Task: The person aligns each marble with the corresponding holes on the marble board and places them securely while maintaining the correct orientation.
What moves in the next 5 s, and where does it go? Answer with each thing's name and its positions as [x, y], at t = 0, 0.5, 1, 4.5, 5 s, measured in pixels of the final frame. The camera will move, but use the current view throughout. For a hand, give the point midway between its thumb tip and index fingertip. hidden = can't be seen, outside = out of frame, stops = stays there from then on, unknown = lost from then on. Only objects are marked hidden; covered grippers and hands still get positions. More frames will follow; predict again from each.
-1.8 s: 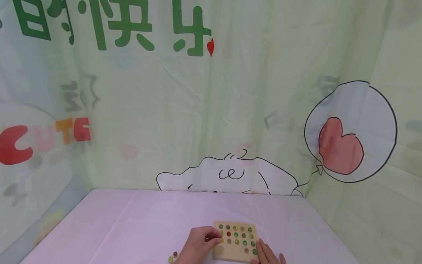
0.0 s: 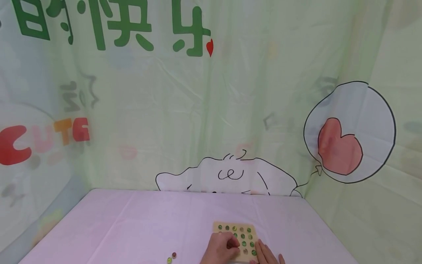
left hand: [249, 248] [248, 247] [244, 243] [188, 249] [188, 251]

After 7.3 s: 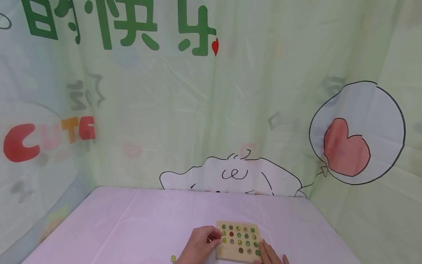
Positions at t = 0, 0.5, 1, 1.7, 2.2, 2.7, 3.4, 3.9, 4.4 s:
left hand: [232, 238] [239, 240] [244, 243] [245, 247] [245, 246] [243, 242] [228, 240] [215, 240] [201, 239]

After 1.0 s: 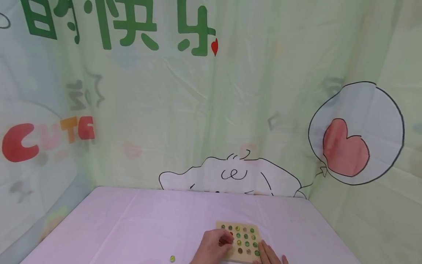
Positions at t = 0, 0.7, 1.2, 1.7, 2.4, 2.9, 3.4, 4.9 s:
left hand: [243, 243] [244, 247] [244, 246] [242, 242] [228, 241] [214, 240] [200, 239] [184, 255]

